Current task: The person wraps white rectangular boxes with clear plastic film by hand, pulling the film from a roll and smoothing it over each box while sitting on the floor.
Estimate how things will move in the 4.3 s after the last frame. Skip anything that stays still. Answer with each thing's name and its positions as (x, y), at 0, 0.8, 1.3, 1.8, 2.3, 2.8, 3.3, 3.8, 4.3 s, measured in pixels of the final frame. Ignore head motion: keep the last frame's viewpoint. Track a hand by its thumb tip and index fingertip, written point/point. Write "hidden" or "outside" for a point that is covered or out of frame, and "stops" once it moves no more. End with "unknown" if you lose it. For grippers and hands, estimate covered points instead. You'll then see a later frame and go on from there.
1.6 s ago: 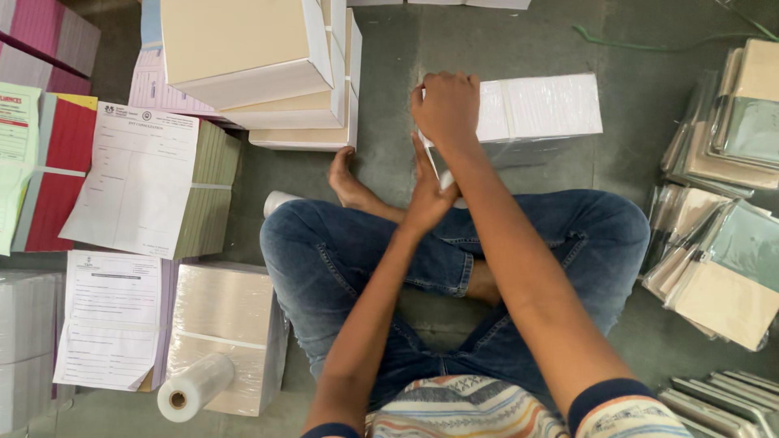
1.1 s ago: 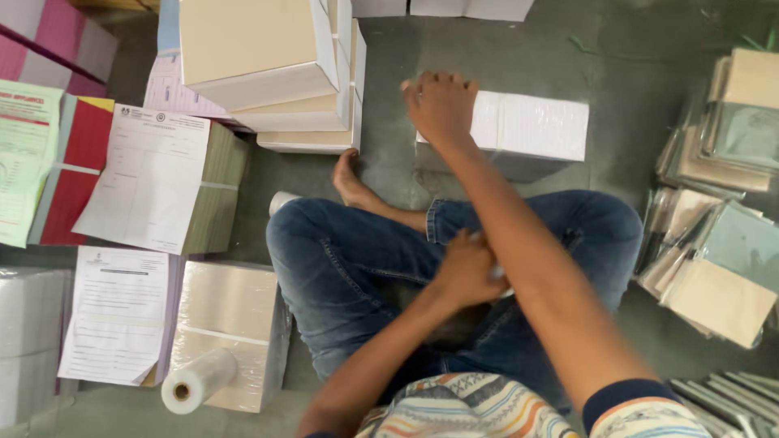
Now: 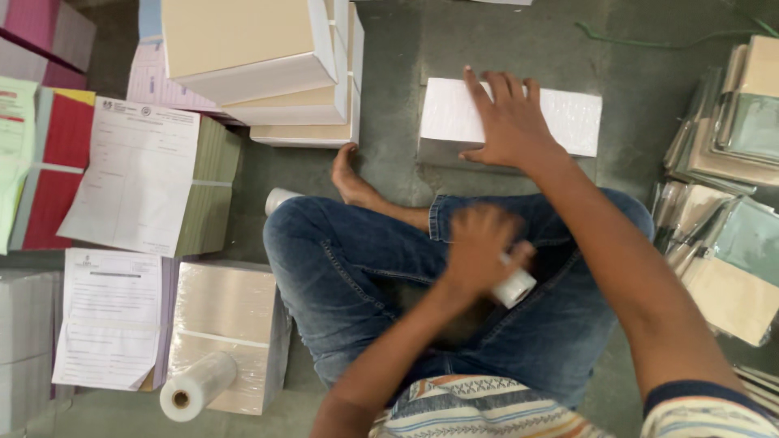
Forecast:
film-wrapped white paper bundle: (511, 124) (505, 111) (513, 111) (448, 127) (433, 173) (304, 290) (182, 436) (155, 404) (147, 405)
short plastic film roll: (511, 283) (492, 260) stops
long plastic film roll: (197, 386) (197, 386) (197, 386) (197, 386) (189, 430) outside (311, 410) (322, 400) (322, 400)
left hand: (528, 249)/(516, 222) (415, 151)/(424, 146) (415, 158)/(412, 142) (213, 379)/(133, 420) (180, 422)/outside (310, 420)/(299, 423) (331, 406)/(296, 408) (296, 357)/(295, 321) (132, 354)/(155, 370)
right hand: (462, 161)/(467, 72) (461, 153)/(468, 70) (462, 157)/(473, 74) (478, 142)/(465, 66) (466, 185)/(456, 129) (387, 274)/(355, 221) (314, 365)/(265, 310) (302, 386)/(283, 290) (253, 328)/(261, 304)

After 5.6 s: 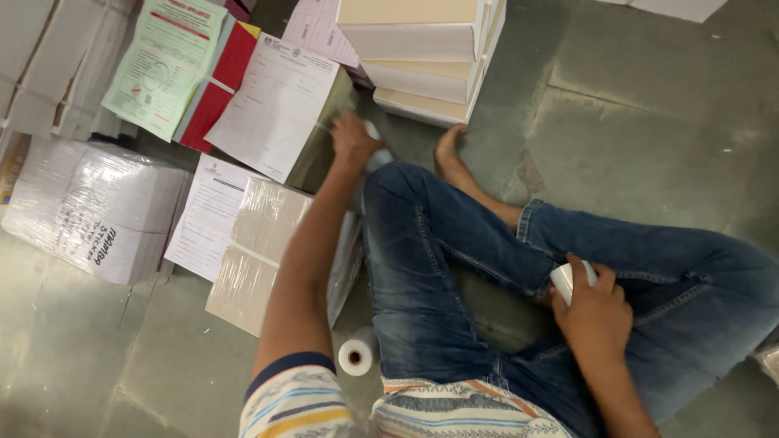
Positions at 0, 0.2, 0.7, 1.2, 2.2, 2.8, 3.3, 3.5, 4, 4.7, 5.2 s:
short plastic film roll: (573, 281) (569, 279) (570, 284) (572, 286) (574, 286) (567, 293) (570, 320) stops
long plastic film roll: (358, 353) (358, 353) (358, 351) (335, 328) (344, 179) (339, 184) stops
plastic film roll: (375, 146) (362, 150) (356, 150) (356, 150) (356, 150) (360, 149) (352, 156) stops
strapped white paper bundle with tan cover: (411, 22) (411, 22) (411, 22) (411, 22) (411, 22) (411, 22) outside outside (491, 86) (632, 154) (586, 156)
left hand: (385, 145)/(349, 114) (371, 152)/(338, 116) (347, 326)/(334, 316) (357, 348)/(301, 327) (346, 189)/(330, 163) (362, 122)/(349, 113) outside outside (421, 95)/(435, 94) (553, 193)/(570, 128) (522, 193)/(538, 123)
right hand: (555, 293)/(572, 256) (548, 288)/(567, 253) (549, 292)/(567, 259) (552, 295)/(571, 261) (558, 295)/(578, 260) (548, 297)/(581, 259) outside/(502, 4) outside (542, 72)/(517, 83) (639, 209)/(663, 185) (600, 213)/(629, 168)

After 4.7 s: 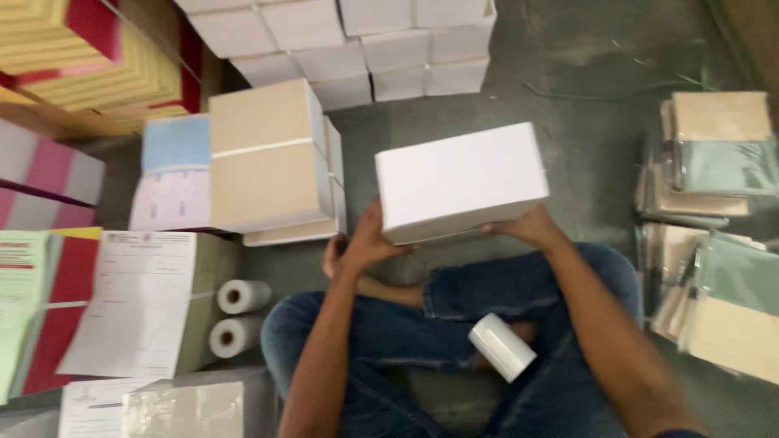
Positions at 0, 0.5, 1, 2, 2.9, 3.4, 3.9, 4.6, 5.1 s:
strapped white paper bundle with tan cover: (460, 183) (428, 204) (424, 201) (457, 212) (460, 211) (466, 208) (450, 198) (453, 202) (439, 196)
left hand: (416, 249)/(399, 193) (396, 258)/(375, 199) (414, 255)/(402, 233) (408, 250)/(383, 189) (411, 246)/(363, 182) (481, 244)/(479, 171) (430, 254)/(377, 205) (417, 255)/(378, 192) (405, 247)/(366, 181)
right hand: (485, 226)/(491, 197) (458, 247)/(459, 200) (472, 246)/(488, 171) (517, 244)/(530, 165) (511, 241)/(510, 185) (512, 238)/(507, 188) (500, 237)/(489, 170) (476, 235)/(490, 198) (465, 237)/(485, 174)

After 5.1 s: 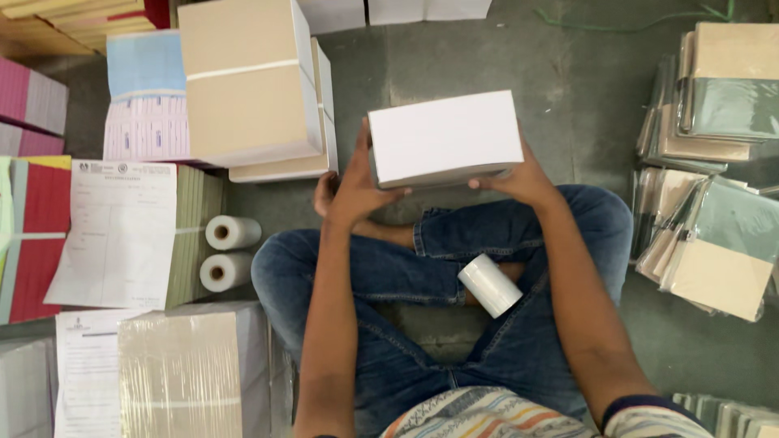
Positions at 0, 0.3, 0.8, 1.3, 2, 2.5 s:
strapped white paper bundle with tan cover: (446, 140) (443, 133) (446, 135) (446, 135) (442, 162) (446, 170)
left hand: (407, 193)/(367, 122) (411, 186)/(370, 120) (405, 199)/(351, 108) (414, 196)/(357, 128) (422, 209)/(371, 148) (346, 243)/(315, 167)
right hand: (469, 185)/(494, 119) (464, 179)/(478, 144) (486, 193)/(522, 98) (503, 191)/(548, 113) (471, 201)/(481, 157) (509, 243)/(548, 158)

